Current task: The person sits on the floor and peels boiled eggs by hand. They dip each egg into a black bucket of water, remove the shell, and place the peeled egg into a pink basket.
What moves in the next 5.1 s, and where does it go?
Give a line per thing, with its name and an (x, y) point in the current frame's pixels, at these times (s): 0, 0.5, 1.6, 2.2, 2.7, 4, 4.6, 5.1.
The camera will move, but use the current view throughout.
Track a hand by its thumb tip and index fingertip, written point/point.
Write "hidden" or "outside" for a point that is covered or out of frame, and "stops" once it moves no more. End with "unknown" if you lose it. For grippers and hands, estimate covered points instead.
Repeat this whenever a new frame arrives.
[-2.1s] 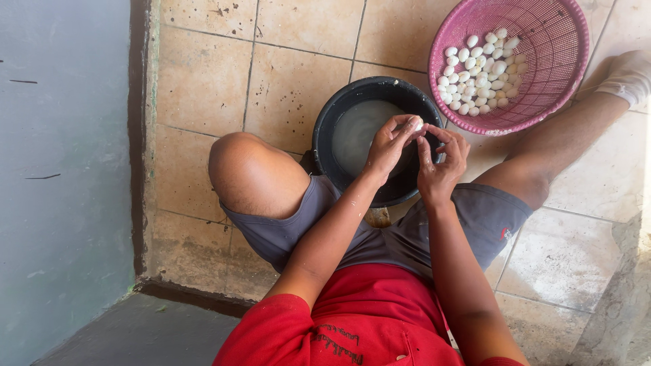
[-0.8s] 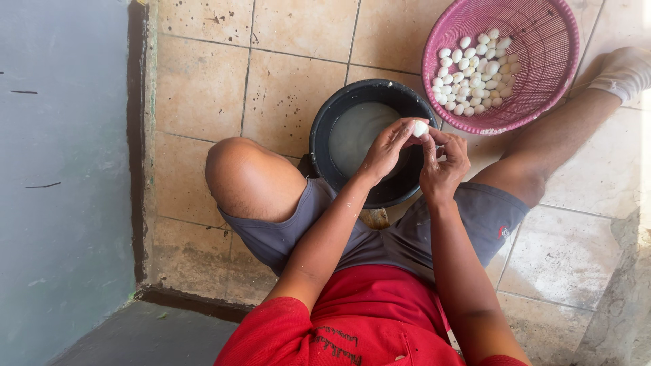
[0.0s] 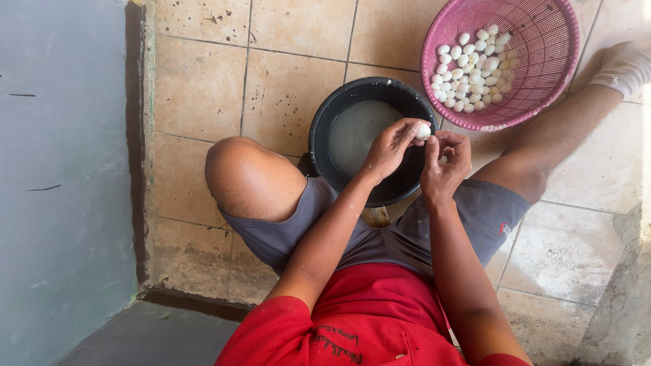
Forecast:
small white boiled egg: (422, 131) (422, 132) (404, 109) (427, 130) (404, 116) hidden hidden hidden
left hand: (416, 126)/(426, 127) (423, 134)/(433, 124) (404, 119)/(406, 100) (424, 134)/(434, 120) (395, 118)/(408, 110) (418, 116)/(418, 107) (368, 142)/(367, 135) (360, 168)/(367, 159)
right hand: (433, 135)/(437, 136) (434, 138)/(435, 141) (436, 140)/(440, 137) (442, 130)/(442, 132) (436, 134)/(435, 133) (371, 188)/(373, 170) (375, 176)/(380, 154) (380, 177)/(380, 174)

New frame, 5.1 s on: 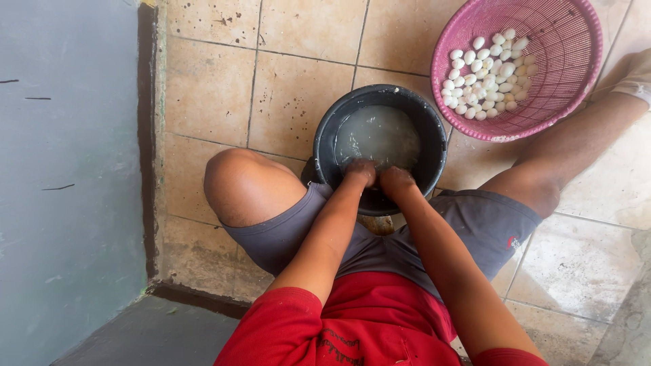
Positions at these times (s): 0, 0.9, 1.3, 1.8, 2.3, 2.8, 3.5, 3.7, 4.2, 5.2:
small boiled quail egg: hidden hidden (393, 162) (395, 156) (400, 155) (402, 151) (401, 149) (407, 151) (410, 151) (397, 141)
left hand: (367, 175)/(374, 165) (394, 150)/(386, 157) (398, 154)/(399, 155) (398, 153)/(397, 149) (399, 150)/(401, 150) (402, 150)/(404, 149) (401, 148)/(404, 142) (403, 149)/(409, 144) (405, 148)/(413, 145) (393, 135)/(398, 138)
right hand: (387, 184)/(387, 181) (385, 174)/(387, 166) (394, 167)/(393, 154) (397, 165)/(395, 149) (399, 163)/(402, 151) (398, 160)/(401, 147) (405, 154)/(407, 153) (409, 152)/(412, 153) (411, 149)/(415, 152) (410, 151)/(413, 145)

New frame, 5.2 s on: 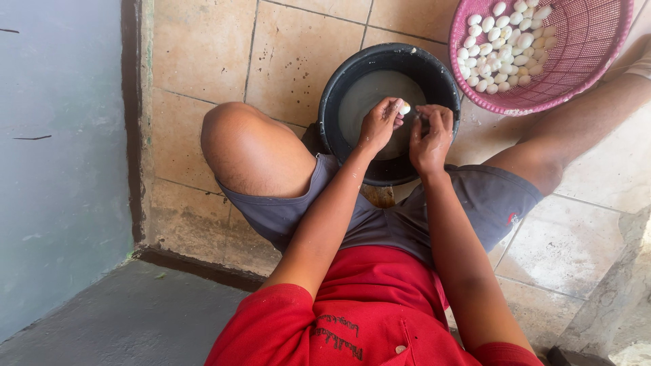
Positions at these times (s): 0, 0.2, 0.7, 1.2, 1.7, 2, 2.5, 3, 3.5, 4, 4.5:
small boiled quail egg: (404, 108) (406, 113) (414, 116) (410, 109) (414, 116) (417, 116) (413, 110) (414, 116) (402, 100) (413, 109) (418, 114)
left hand: (401, 102)/(405, 106) (405, 108)/(404, 108) (410, 110)/(418, 106) (406, 105)/(416, 100) (408, 111)/(421, 106) (413, 111)/(421, 107) (413, 111)/(420, 107) (411, 110)/(419, 107) (398, 102)/(407, 88) (410, 113)/(419, 101) (417, 119)/(422, 104)
right hand: (419, 116)/(423, 110) (413, 117)/(416, 112) (418, 115)/(422, 118) (415, 114)/(418, 108) (423, 115)/(426, 118) (427, 114)/(430, 117) (419, 115)/(422, 113) (421, 119)/(426, 121) (436, 116)/(439, 115) (425, 112)/(427, 111) (429, 113)/(426, 108)

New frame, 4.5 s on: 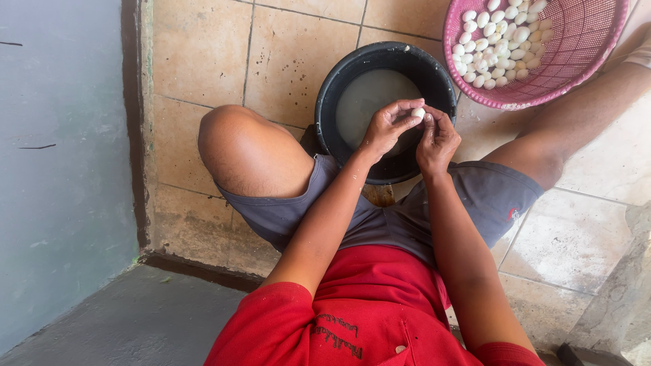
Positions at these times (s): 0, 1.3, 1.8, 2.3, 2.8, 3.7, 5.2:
small boiled quail egg: (417, 113) hidden (361, 111) hidden hidden hidden hidden
left hand: (417, 118)/(421, 103) (370, 120)/(371, 124) (360, 108)/(364, 112) (425, 85)/(438, 95) (391, 102)/(387, 95) (381, 120)/(357, 105) (378, 101)/(364, 92)
right hand: (428, 112)/(425, 107) (401, 131)/(398, 121) (398, 147)/(402, 141) (388, 156)/(397, 140) (393, 150)/(396, 147) (386, 146)/(397, 123) (412, 124)/(410, 118)

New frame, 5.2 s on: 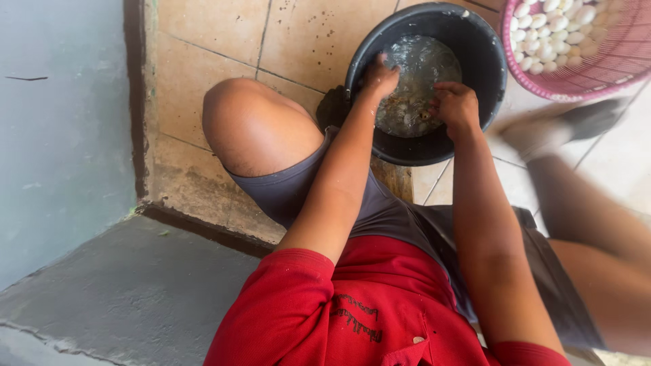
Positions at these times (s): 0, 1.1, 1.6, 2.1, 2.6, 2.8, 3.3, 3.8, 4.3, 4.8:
left hand: (401, 66)/(386, 55) (390, 73)/(389, 87) (372, 81)/(363, 92) (369, 73)/(380, 74) (393, 72)/(395, 77) (371, 97)/(372, 87) (379, 80)/(378, 84) (381, 60)/(386, 65) (382, 106)/(377, 113) (377, 68)/(379, 76)
right hand: (439, 95)/(436, 87) (398, 75)/(394, 80) (444, 90)/(434, 88) (428, 58)/(417, 56) (401, 80)/(398, 92) (407, 100)/(408, 98) (434, 81)/(424, 83) (403, 48)/(396, 58) (424, 67)/(420, 72) (431, 70)/(415, 66)

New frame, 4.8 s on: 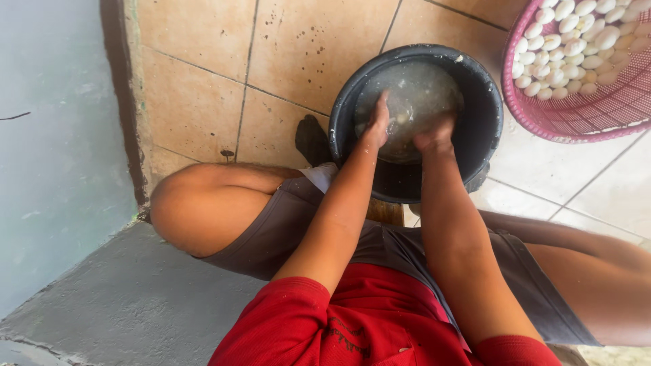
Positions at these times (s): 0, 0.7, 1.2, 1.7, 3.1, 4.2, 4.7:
speckled quail egg: hidden hidden hidden hidden (409, 143) (422, 147) (422, 151)
left hand: (386, 90)/(388, 94) (405, 104)/(409, 87) (381, 144)/(383, 134) (379, 134)/(378, 129) (411, 143)/(408, 124) (419, 151)/(428, 133) (421, 151)/(432, 132)
right hand: (446, 100)/(428, 90) (419, 108)/(421, 97) (397, 176)/(402, 172) (399, 176)/(395, 172) (419, 164)/(422, 156) (433, 154)/(432, 154) (435, 149)/(432, 150)

